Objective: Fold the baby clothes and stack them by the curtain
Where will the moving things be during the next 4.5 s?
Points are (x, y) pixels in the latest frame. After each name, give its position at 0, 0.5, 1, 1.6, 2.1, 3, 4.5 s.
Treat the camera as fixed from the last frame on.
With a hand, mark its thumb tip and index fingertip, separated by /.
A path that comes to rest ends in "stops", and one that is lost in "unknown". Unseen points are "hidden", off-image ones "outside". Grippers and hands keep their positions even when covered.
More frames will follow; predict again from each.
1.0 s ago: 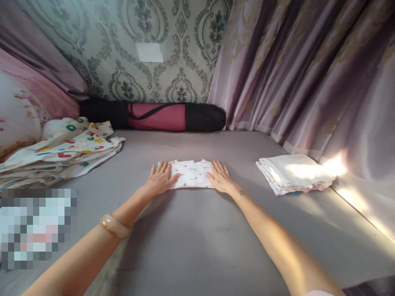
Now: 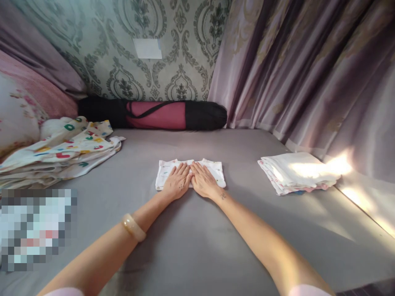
white baby top with tiny print: (190, 174) (190, 174) (190, 174) (190, 174) (190, 174) (191, 173) (190, 184)
left hand: (191, 176)/(190, 167) (177, 157)/(182, 158) (182, 163)/(185, 160) (180, 174)/(176, 164) (174, 174)/(169, 165) (170, 162)/(168, 161) (189, 184)/(189, 172)
right hand: (192, 177)/(190, 166) (181, 173)/(182, 162) (185, 174)/(184, 162) (196, 174)/(198, 164) (207, 173)/(209, 163) (216, 164)/(215, 161) (193, 185)/(191, 171)

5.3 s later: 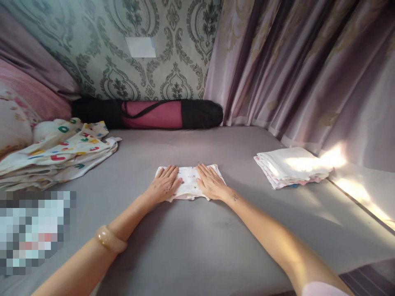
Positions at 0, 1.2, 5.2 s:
left hand: (180, 180)/(180, 169) (161, 170)/(163, 165) (249, 168)/(245, 163)
right hand: (198, 180)/(196, 168) (177, 176)/(178, 165) unknown

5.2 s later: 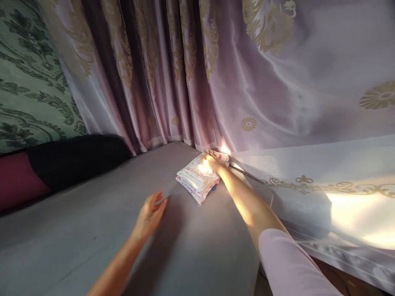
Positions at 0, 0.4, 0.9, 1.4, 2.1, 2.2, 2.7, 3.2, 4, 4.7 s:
left hand: (166, 200)/(164, 193) (109, 246)/(112, 227) (110, 243)/(112, 226) (99, 242)/(103, 228) outside unknown

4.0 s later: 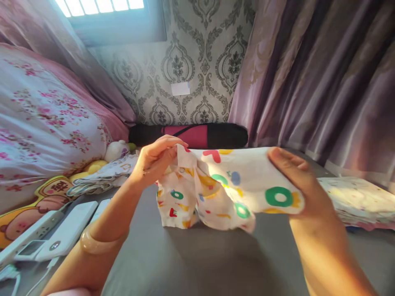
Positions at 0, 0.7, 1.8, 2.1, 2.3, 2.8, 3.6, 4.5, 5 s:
baby shirt with colorful letters: (215, 187) (230, 227) (222, 226) (226, 227) (227, 228) (195, 187) (195, 154) (216, 211) outside
left hand: (179, 150)/(187, 148) (207, 187)/(210, 189) (179, 175)/(194, 197) (193, 198)/(197, 195) (194, 190)/(195, 190) (159, 120)/(165, 114) (161, 105)/(168, 100) unknown

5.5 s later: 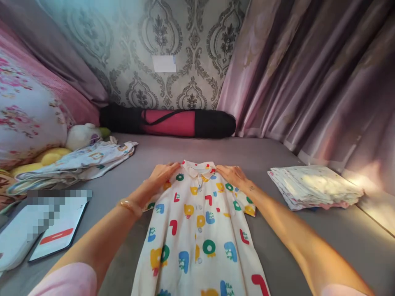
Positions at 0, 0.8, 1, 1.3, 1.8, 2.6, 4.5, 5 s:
baby shirt with colorful letters: (199, 230) (197, 204) stops
left hand: (174, 171)/(179, 167) (185, 150)/(180, 157) (185, 153)/(182, 157) (184, 151)/(182, 153) (194, 153)/(195, 153) (216, 168)/(215, 160) (146, 156)/(147, 157) (149, 161)/(147, 160)
right hand: (218, 171)/(216, 172) (208, 151)/(208, 158) (209, 147)/(209, 157) (206, 153)/(206, 154) (230, 154)/(233, 165) (242, 165)/(239, 163) (173, 161)/(177, 154) (170, 164)/(174, 156)

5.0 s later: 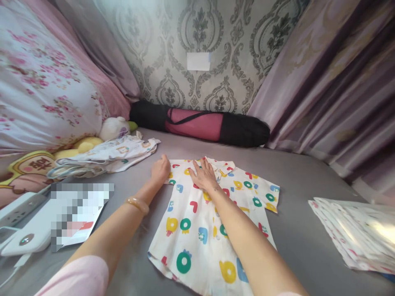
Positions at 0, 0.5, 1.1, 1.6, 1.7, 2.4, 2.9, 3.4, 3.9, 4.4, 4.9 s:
baby shirt with colorful letters: (213, 219) (212, 220) (213, 221) (212, 221) (213, 220) (215, 229) stops
left hand: (169, 162)/(167, 161) (165, 164)/(160, 166) (166, 241)/(147, 251) (160, 233)/(155, 222) (158, 235)/(155, 225) (198, 200)/(199, 188) (168, 235)/(177, 208) (215, 243)/(213, 221) outside/(205, 273) (188, 199)/(189, 184) (192, 199)/(191, 188)
right hand: (190, 170)/(195, 161) (200, 168)/(203, 157) (282, 268)/(288, 284) (279, 270)/(272, 254) (279, 271)/(270, 259) (230, 206)/(231, 191) outside/(242, 261) (222, 237)/(224, 215) outside/(207, 295) outside/(212, 266) outside/(249, 259)

